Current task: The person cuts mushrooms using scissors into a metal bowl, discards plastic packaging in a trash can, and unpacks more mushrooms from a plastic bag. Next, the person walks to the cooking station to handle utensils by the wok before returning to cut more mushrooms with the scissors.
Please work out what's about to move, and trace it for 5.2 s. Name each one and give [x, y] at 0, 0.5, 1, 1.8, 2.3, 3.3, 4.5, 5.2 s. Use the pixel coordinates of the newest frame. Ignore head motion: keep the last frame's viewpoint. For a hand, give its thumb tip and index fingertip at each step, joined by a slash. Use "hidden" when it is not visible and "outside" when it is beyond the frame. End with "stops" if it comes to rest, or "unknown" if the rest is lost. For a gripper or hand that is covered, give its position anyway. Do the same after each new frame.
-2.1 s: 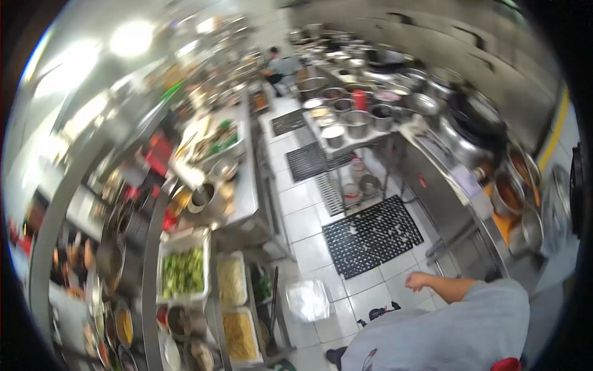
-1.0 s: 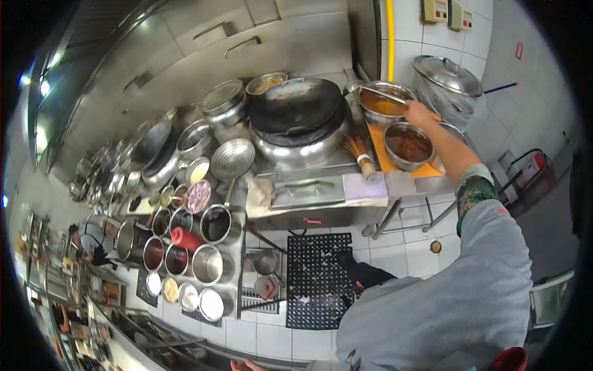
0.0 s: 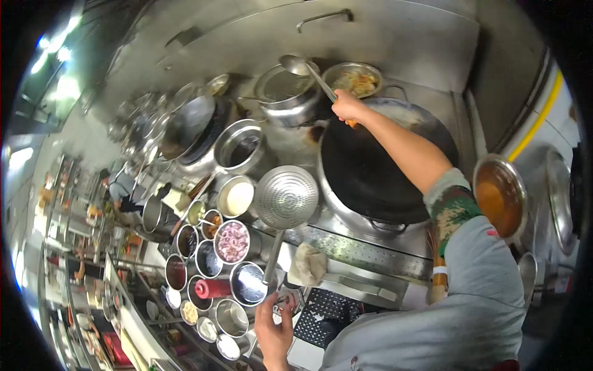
long steel ladle with wooden handle: [320, 83] [337, 57] [472, 112] [311, 88] [303, 111] [395, 125] [499, 169] hidden
perforated steel skimmer: [285, 202] [285, 201] [283, 202] [290, 207] [292, 174] [262, 184] [283, 207] [283, 207]
left hand: [285, 308]/[275, 297] [260, 321]/[252, 315] [282, 270]/[273, 253] [290, 276]/[289, 272] [287, 234]/[285, 233] [261, 252]/[256, 238] [311, 271]/[297, 263] [281, 370]/[268, 363]
right hand: [334, 108]/[333, 104] [367, 60]/[363, 58] [477, 122]/[480, 125] [322, 101]/[324, 101] [323, 102]/[327, 103] [434, 168]/[423, 139] [525, 215]/[529, 201] [316, 331]/[306, 318]

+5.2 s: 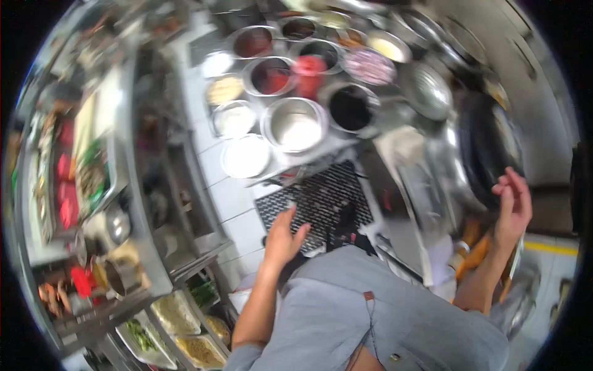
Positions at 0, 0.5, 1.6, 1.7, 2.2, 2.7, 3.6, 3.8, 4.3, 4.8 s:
black-handled kitchen scissors: hidden hidden [129, 196] [130, 193] [124, 143] [89, 150] [111, 202] [109, 205] [116, 201] [114, 204]
green and clear plastic bag of mushrooms: hidden [105, 165] [105, 165] [103, 159] [92, 156] [65, 185] [97, 199] stops
left hand: [307, 228]/[293, 208] [169, 295]/[159, 291] [87, 163]/[78, 156] [89, 164]/[79, 154] [100, 197]/[91, 189] [48, 195]/[51, 197] [96, 216]/[97, 219] [99, 214]/[100, 215] stops
right hand: [506, 187]/[508, 170] [140, 265]/[135, 260] [132, 191]/[128, 190] [134, 188]/[134, 185] [126, 133]/[129, 138] [88, 154]/[95, 155] [108, 204]/[120, 208] [106, 206]/[118, 208] [113, 204]/[124, 205] [112, 209]/[121, 208]

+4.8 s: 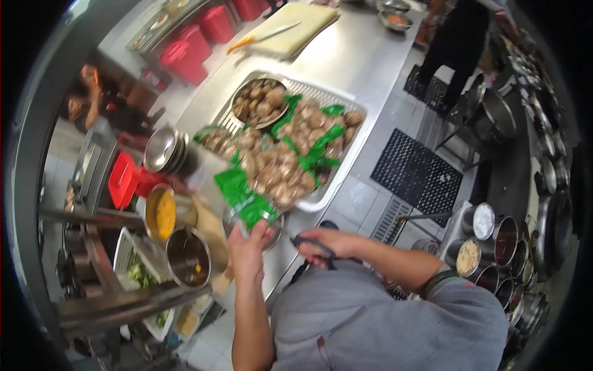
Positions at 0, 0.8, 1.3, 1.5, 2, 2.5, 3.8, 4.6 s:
black-handled kitchen scissors: [301, 241] [282, 237] [326, 219] [278, 176] [321, 106] [323, 152] [273, 264] [287, 251]
green and clear plastic bag of mushrooms: [269, 181] [265, 183] [258, 190] [262, 165] [297, 166] [288, 176] [295, 175] [295, 175]
shiitake mushroom: hidden hidden hidden hidden hidden hidden [235, 256] [237, 238]
left hand: [262, 221]/[258, 215] [262, 228]/[264, 228] [227, 193]/[236, 190] [255, 176]/[265, 167] [222, 192]/[229, 193] [271, 178]/[263, 166] [239, 266]/[228, 248] [232, 243]/[231, 235]
right hand: [296, 250]/[305, 256] [276, 238]/[290, 258] [311, 247]/[326, 234] [270, 189]/[280, 165] [304, 124]/[316, 117] [303, 151]/[315, 146] [274, 286]/[293, 262] [278, 263]/[297, 260]

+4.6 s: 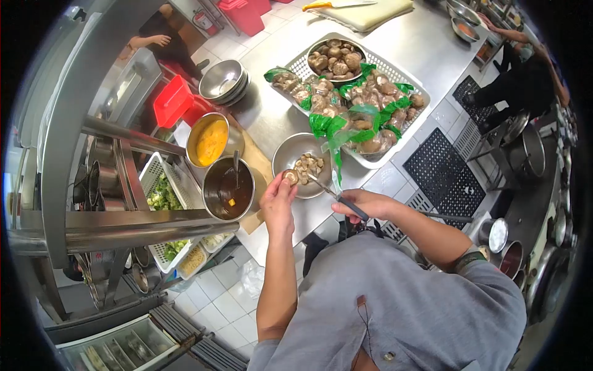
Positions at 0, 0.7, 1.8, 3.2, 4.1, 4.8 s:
black-handled kitchen scissors: [338, 198] [321, 198] [363, 215] [314, 194] [330, 197] [395, 195]
shiitake mushroom: [290, 177] [289, 181] [345, 88] hidden hidden hidden
shiitake mushroom: hidden hidden hidden [286, 180] [294, 169] hidden
left hand: [285, 179]/[283, 173] [284, 182]/[283, 177] [339, 99]/[334, 91] [278, 180]/[282, 177] [282, 168]/[285, 162] [371, 139]/[362, 139]
right hand: [330, 207]/[343, 211] [313, 209]/[333, 209] [356, 227]/[371, 227] [311, 213]/[331, 196] [323, 215]/[337, 211] [393, 211]/[395, 213]

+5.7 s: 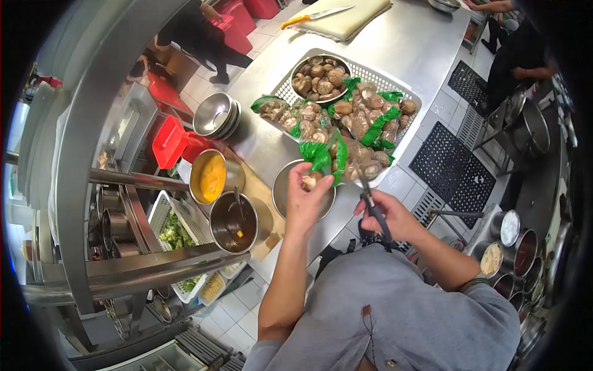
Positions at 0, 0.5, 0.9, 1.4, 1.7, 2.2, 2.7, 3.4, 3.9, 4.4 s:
black-handled kitchen scissors: [370, 200] [325, 218] [319, 224] [327, 231] [329, 228] [388, 221] [392, 216] [324, 222] [319, 221] [327, 222]
shiitake mushroom: [310, 181] [286, 208] [293, 214] [288, 214] [288, 211] hidden hidden hidden hidden hidden
shiitake mushroom: hidden hidden hidden hidden hidden hidden hidden [283, 213] [287, 212] [295, 206]
left hand: [331, 176]/[316, 169] [285, 218]/[277, 203] [293, 218]/[288, 207] [283, 218]/[280, 208] [282, 216]/[279, 204] [331, 152]/[330, 146] [343, 172]/[336, 163] [284, 223]/[275, 208] [287, 220]/[280, 209] [291, 210]/[286, 201]
right hand: [360, 225]/[363, 214] [325, 240]/[344, 221] [317, 243]/[337, 228] [318, 249]/[338, 241] [323, 247]/[344, 239] [383, 234]/[396, 232] [383, 228]/[388, 228] [321, 242]/[341, 223] [319, 241]/[337, 220] [316, 232]/[332, 237]

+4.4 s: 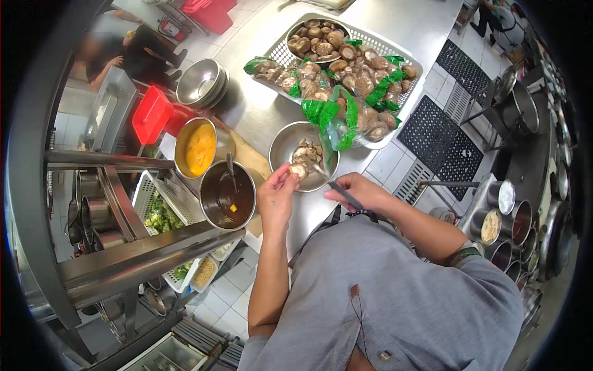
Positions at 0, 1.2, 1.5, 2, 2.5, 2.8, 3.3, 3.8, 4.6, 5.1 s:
black-handled kitchen scissors: [335, 185] [379, 184] [405, 179] [349, 183] [322, 189] [326, 188] [342, 196] [341, 194] [386, 196] [365, 187]
shiitake mushroom: [297, 171] [333, 73] hidden hidden hidden hidden hidden hidden hidden hidden
shiitake mushroom: hidden hidden hidden [299, 164] [285, 183] [295, 180] [294, 177] [297, 172] hidden hidden
left hand: [294, 175]/[286, 166] [318, 86]/[305, 76] [355, 128]/[358, 113] [299, 172]/[292, 156] [283, 189]/[283, 178] [293, 186]/[297, 177] [290, 181]/[291, 171] [289, 178]/[291, 166] [342, 107]/[343, 103] [286, 151]/[290, 137]
right hand: [325, 197]/[339, 203] [375, 202]/[387, 200] [401, 196]/[408, 194] [353, 212]/[370, 191] [325, 213]/[340, 187] [327, 208]/[347, 187] [336, 212]/[348, 209] [337, 212]/[356, 206] [385, 211]/[395, 210] [364, 214]/[372, 196]

